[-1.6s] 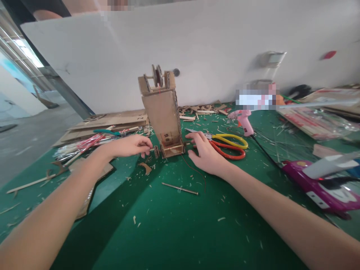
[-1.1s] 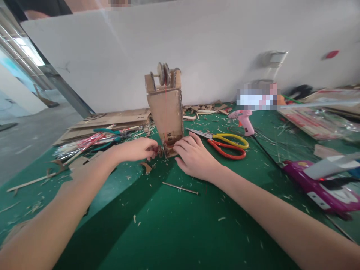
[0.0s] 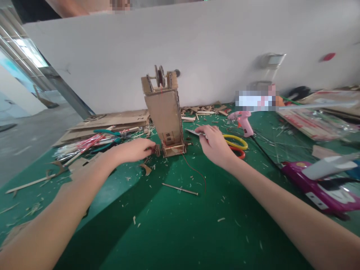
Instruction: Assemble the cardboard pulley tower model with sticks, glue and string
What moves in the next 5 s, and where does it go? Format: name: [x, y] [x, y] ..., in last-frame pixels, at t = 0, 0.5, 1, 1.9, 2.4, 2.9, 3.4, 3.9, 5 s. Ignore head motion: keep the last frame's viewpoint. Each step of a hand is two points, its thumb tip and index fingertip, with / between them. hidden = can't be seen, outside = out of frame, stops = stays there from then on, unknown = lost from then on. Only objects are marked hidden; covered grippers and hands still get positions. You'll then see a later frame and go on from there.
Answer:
cardboard pulley tower: [165, 116] [167, 115] [164, 115] [167, 113] [168, 112] [173, 112] [173, 112] [173, 112] [168, 112]
left hand: [152, 152]/[153, 156] [151, 158]/[151, 158] [148, 151]/[150, 150] [177, 158]/[175, 149] [173, 156]/[176, 150] [173, 155]/[176, 148] [172, 153]/[176, 149] [171, 153]/[176, 149] [177, 153]/[179, 150]
right hand: [200, 137]/[193, 134] [194, 149]/[188, 141] [192, 149]/[187, 142] [185, 158]/[179, 155] [182, 157]/[176, 151] [181, 156]/[175, 149] [182, 156]/[173, 151] [183, 156]/[174, 150] [182, 156]/[179, 150]

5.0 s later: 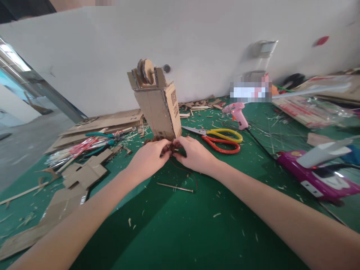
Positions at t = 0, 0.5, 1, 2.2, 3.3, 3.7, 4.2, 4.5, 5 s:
pink hot glue gun: [236, 112] [236, 108] hidden [190, 143] stops
left hand: [171, 152]/[174, 148] [164, 148]/[168, 143] stops
right hand: [176, 154]/[173, 147] [230, 109]/[242, 106] unknown

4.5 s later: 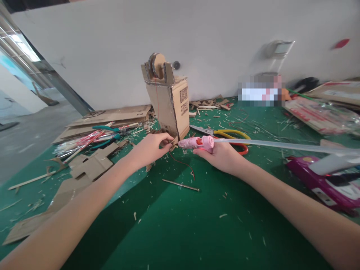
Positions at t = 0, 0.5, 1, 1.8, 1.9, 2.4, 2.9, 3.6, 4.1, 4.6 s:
right hand: [194, 151]/[199, 154] [194, 150]/[199, 153] [194, 150]/[201, 153] [194, 148]/[205, 153] [195, 148]/[205, 154] [195, 148]/[207, 155] [195, 148]/[204, 155] [195, 147]/[204, 155] [194, 148]/[208, 156] [196, 144]/[201, 154]

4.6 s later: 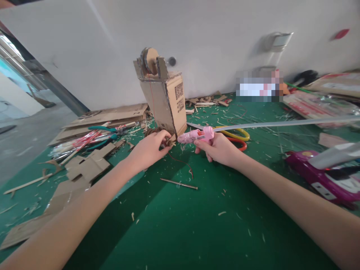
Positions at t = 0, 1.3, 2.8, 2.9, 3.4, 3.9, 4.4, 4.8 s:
cardboard pulley tower: [163, 97] [163, 102] [166, 108] stops
pink hot glue gun: [199, 136] [216, 113] [225, 106] stops
thin red string: [182, 162] [182, 162] [182, 162] [182, 162] [173, 137] [172, 138] [176, 138] [176, 140]
left hand: [171, 147]/[171, 141] [161, 135]/[163, 130] [166, 147]/[166, 137] [168, 147]/[169, 138] [171, 134]/[175, 137] [169, 139]/[173, 140] [174, 147]/[172, 149] [174, 142]/[174, 146]
right hand: [194, 142]/[199, 152] [207, 121]/[214, 133] unknown

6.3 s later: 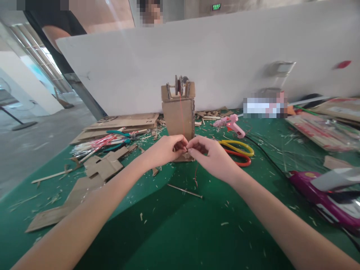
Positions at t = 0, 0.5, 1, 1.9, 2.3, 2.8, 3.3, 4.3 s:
thin red string: [187, 149] [186, 144] [181, 135] [185, 145] [184, 146] [181, 142] [184, 143] [186, 143]
left hand: [185, 151]/[187, 150] [187, 151]/[187, 154] [186, 143]/[185, 147] [187, 144]/[186, 147] [183, 142]/[184, 141] [180, 153]/[182, 156] [183, 151]/[183, 144] [186, 145]/[186, 148]
right hand: [191, 150]/[187, 151] [193, 144]/[189, 140] [211, 138]/[213, 128] [186, 149]/[188, 153] [188, 150]/[185, 150] [189, 149]/[183, 149] [190, 144]/[189, 148] [192, 149]/[192, 150]

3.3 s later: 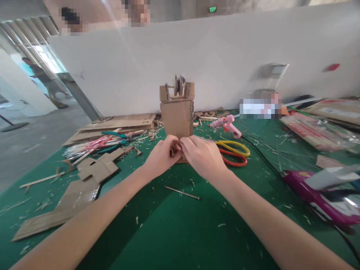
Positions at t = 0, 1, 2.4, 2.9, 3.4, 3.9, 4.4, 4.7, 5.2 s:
thin red string: [181, 144] [184, 144] [183, 146] [181, 147] [181, 148] [182, 152] [188, 178] [189, 166] [185, 175]
left hand: [180, 152]/[181, 145] [183, 146]/[183, 149] [182, 150]/[182, 151] [176, 151]/[175, 152] [175, 152]/[180, 148] [176, 153]/[179, 150] [181, 188]/[184, 199] [183, 194]/[190, 204] [191, 221]/[198, 223]
right hand: [187, 145]/[187, 149] [189, 150]/[189, 151] [186, 143]/[185, 149] [187, 150]/[187, 150] [187, 151]/[186, 151] [185, 152]/[184, 151] [191, 151]/[182, 148] [197, 148]/[186, 150] [187, 145]/[187, 149]

